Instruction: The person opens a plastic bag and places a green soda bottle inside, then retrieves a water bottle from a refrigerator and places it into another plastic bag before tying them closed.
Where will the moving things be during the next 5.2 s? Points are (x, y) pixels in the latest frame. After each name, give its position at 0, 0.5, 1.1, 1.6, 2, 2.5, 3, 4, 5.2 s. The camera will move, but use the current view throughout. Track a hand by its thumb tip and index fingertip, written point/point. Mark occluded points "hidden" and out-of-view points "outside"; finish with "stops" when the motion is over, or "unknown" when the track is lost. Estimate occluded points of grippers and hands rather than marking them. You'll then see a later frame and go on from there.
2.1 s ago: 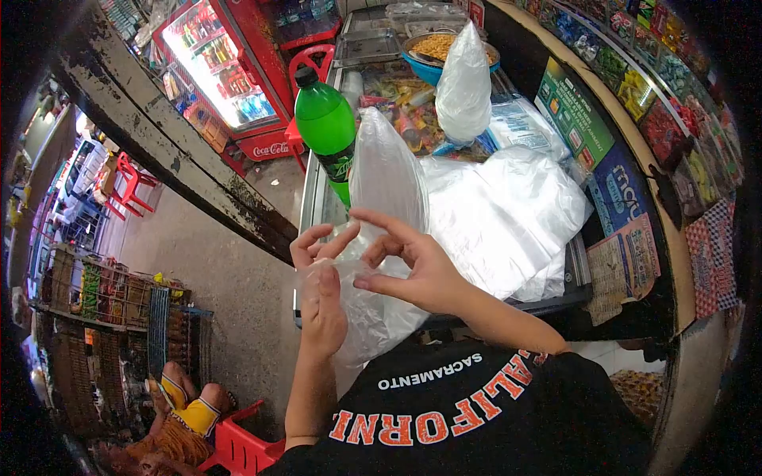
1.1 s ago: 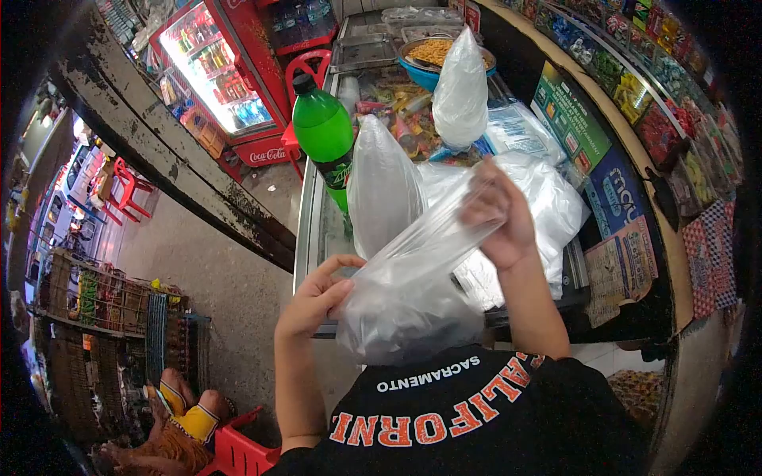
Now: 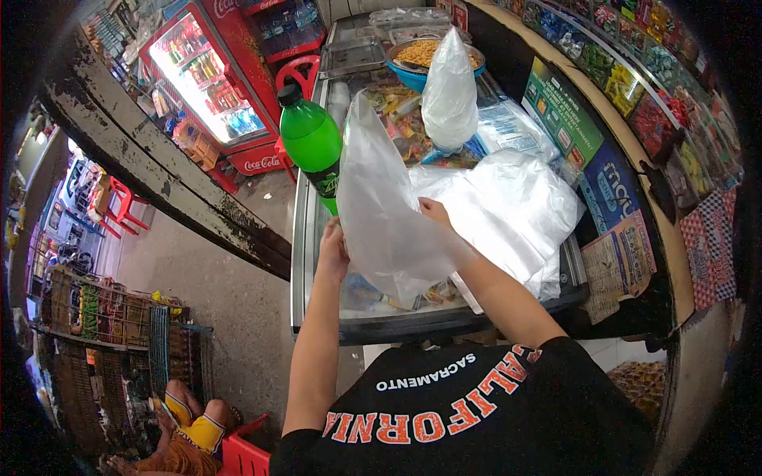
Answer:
clear plastic bag: (387, 214) (381, 214) (379, 219) (371, 247) (374, 193) stops
knotted bundle of plastic bags: (529, 196) (529, 196) (529, 196) (529, 196) (529, 196) (529, 196) (526, 196) (446, 232) (381, 269)
left hand: (346, 225)/(350, 219) (345, 243)/(345, 240) (362, 262)/(358, 256) (401, 179)/(351, 135) (407, 249)/(345, 222) (388, 285)/(349, 251) (376, 286)/(354, 263) (452, 280)/(424, 210) (401, 260)/(389, 241)
right hand: (412, 201)/(407, 208) (423, 214)/(420, 213) (428, 237)/(428, 229) (361, 218)/(378, 139) (395, 249)/(418, 203) (535, 219)/(555, 201) (563, 207)/(583, 202) (430, 281)/(441, 214) (408, 243)/(407, 238)

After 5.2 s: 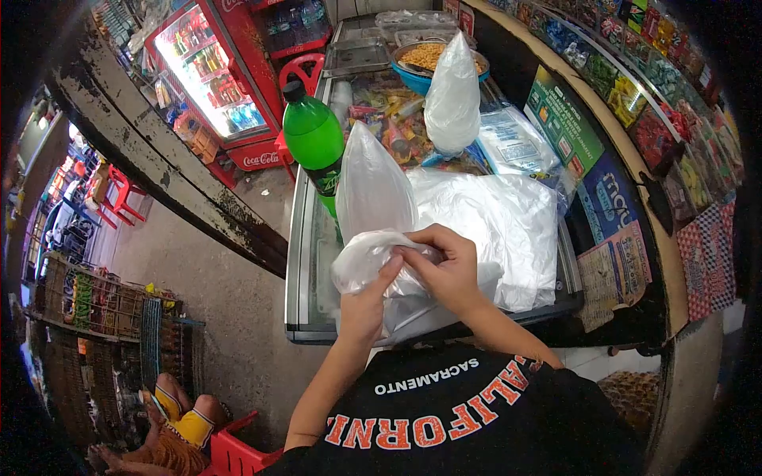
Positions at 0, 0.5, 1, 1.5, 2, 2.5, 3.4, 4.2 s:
knotted bundle of plastic bags: (381, 268) (393, 269) (382, 303) (402, 304) (372, 317) (351, 325) (389, 310) (367, 306)
clear plastic bag: hidden hidden (442, 249) (425, 295) (432, 255) (435, 305) (372, 199) (389, 223)
left hand: (400, 260)/(388, 241) (401, 248)/(396, 231) (362, 275)/(343, 282) (416, 274)/(397, 253) (341, 280)/(344, 280) (311, 338)/(305, 319) (305, 232)/(300, 200) (350, 254)/(345, 242)
right hand: (408, 244)/(407, 239) (414, 242)/(412, 238) (490, 186)/(474, 189) (407, 236)/(410, 249) (481, 180)/(457, 185) (483, 301)/(455, 275) (505, 118)/(472, 101) (443, 209)/(442, 208)

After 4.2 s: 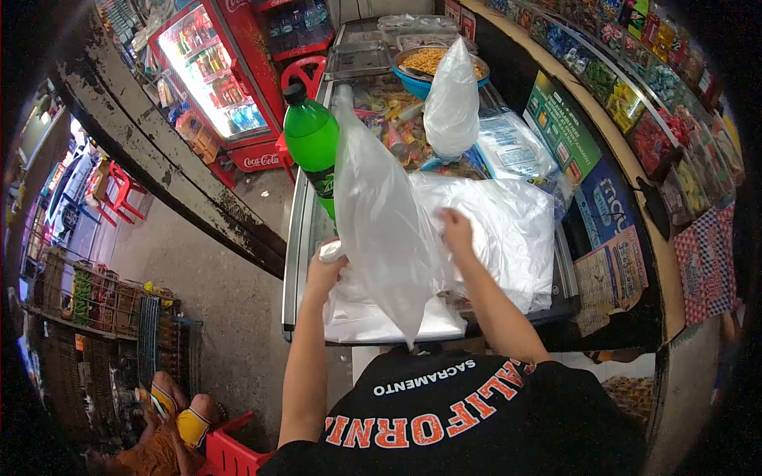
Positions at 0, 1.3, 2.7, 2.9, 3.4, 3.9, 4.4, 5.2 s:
knotted bundle of plastic bags: (363, 307) (330, 330) (308, 345) (313, 320) (353, 337) (352, 339) (356, 340) (291, 343)
clear plastic bag: (387, 226) (370, 198) stops
clear plastic bag: hidden (391, 309) (439, 304) (475, 315) (419, 282) (436, 280) (437, 298) (422, 297)
left hand: (348, 256)/(343, 244) (364, 310)/(348, 291) (329, 362)/(342, 348) (350, 357)/(355, 304) (391, 332)/(385, 308) (391, 358)/(387, 314) (392, 385)/(406, 365) (251, 383)/(257, 375)
right hand: (441, 212)/(440, 212) (391, 317)/(386, 283) (528, 222)/(521, 245) (469, 218)/(468, 233) (441, 211)/(425, 216) (480, 196)/(465, 211) (464, 217)/(435, 246) (500, 193)/(480, 210)

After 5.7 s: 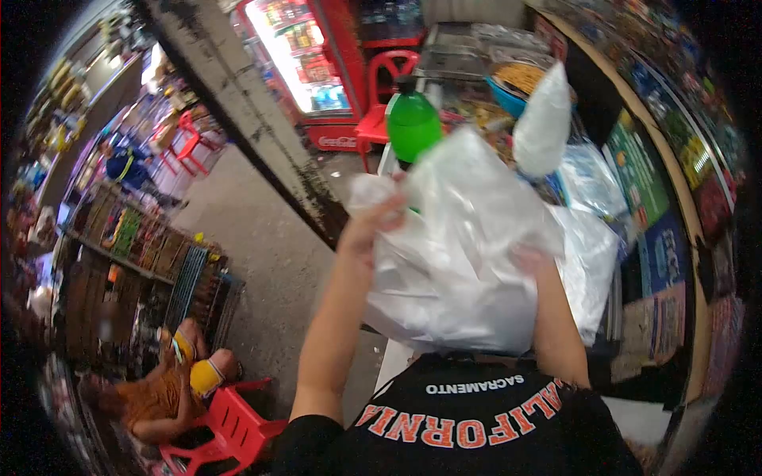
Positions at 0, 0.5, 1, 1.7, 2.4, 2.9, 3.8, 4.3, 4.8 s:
knotted bundle of plastic bags: (399, 280) (381, 293) (347, 238) (386, 309) (396, 304) (379, 284) (463, 314) stops
clear plastic bag: (464, 232) (503, 268) (445, 258) (483, 326) (496, 309) (506, 301) (442, 220) (444, 221) (448, 228)
left hand: (404, 194)/(403, 185) (397, 302)/(424, 267) (314, 216)/(345, 185) (411, 329)/(426, 309) (417, 332)/(423, 320) (375, 308)/(385, 303) (422, 248)/(422, 246) (410, 268)/(410, 263) (427, 278)/(428, 271)
right hand: (527, 202)/(509, 199) (587, 179)/(568, 164) (587, 157)/(576, 125) (529, 346)/(506, 293) (547, 248)/(533, 260) (592, 243)/(567, 237) (494, 229)/(487, 222) (501, 256)/(495, 245) (494, 250)/(498, 219)

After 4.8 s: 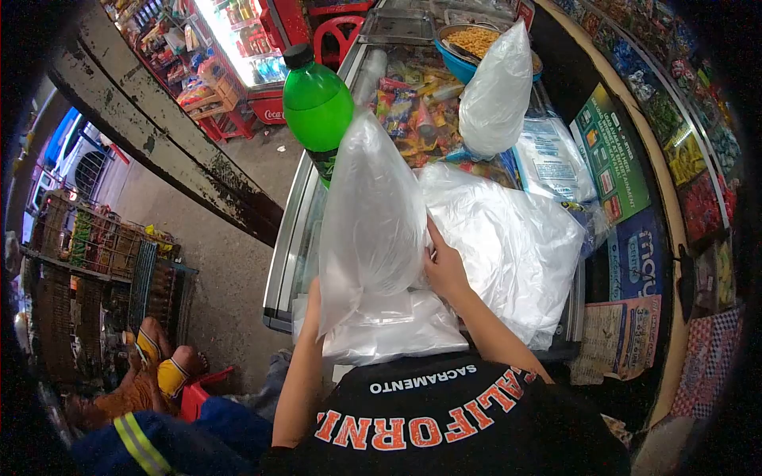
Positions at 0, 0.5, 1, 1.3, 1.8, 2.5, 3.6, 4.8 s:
bottle-shaped stack of clear plastic bags: (375, 214) (375, 214) (375, 214) (374, 187) (379, 202) (443, 177) stops
knotted bundle of plastic bags: (387, 327) (385, 319) (306, 293) (273, 266) (302, 289) (289, 288) (454, 298) (470, 336)
clear plastic bag: (369, 226) (373, 216) (372, 218) (372, 189) (378, 203) (438, 174) stops
left hand: (348, 286)/(350, 276) (342, 232)/(347, 226) (306, 212)/(307, 203) (396, 227)/(349, 153) (397, 274)/(361, 237) (356, 251)/(345, 232) (444, 315)/(453, 291) (393, 257)/(416, 236)
right hand: (427, 251)/(431, 214) (408, 216)/(402, 202) (434, 162)/(438, 121) (364, 235)/(398, 137) (390, 274)/(406, 218) (462, 273)/(471, 212) (528, 267)/(530, 262) (476, 255)/(475, 244)

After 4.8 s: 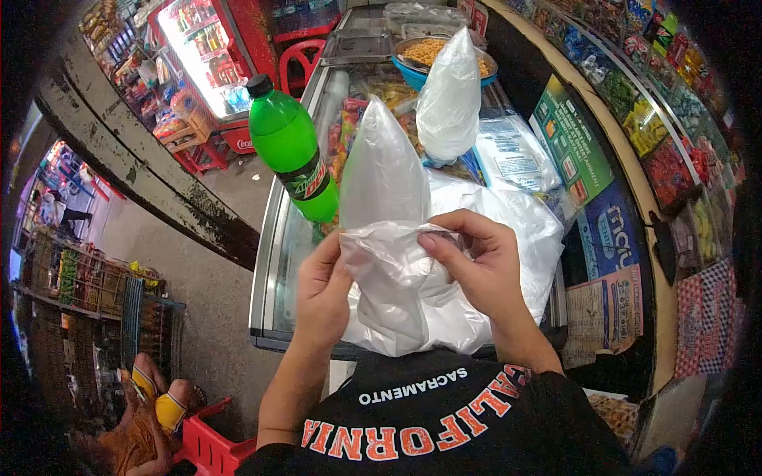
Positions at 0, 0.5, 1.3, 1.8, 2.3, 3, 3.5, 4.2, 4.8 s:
clear plastic bag: (391, 280) (348, 304) (406, 255) (453, 239) (404, 282) (399, 200) (391, 205) (385, 167) (385, 167)
clear plastic bag: hidden hidden hidden hidden hidden hidden hidden (323, 307) (373, 273)
left hand: (348, 252)/(369, 232) (357, 261)/(375, 228) (302, 262)/(314, 248) (172, 269)/(182, 266) (427, 297)/(413, 240) (335, 203)/(338, 187) (343, 211)/(344, 204) (328, 297)/(353, 254) (356, 275)/(343, 263)
right hand: (424, 241)/(425, 233) (406, 258)/(403, 250) (511, 177)/(508, 189) (561, 176)/(552, 168) (420, 256)/(427, 260) (444, 181)/(417, 169) (422, 198)/(421, 197) (441, 280)/(426, 216) (415, 254)/(410, 248)

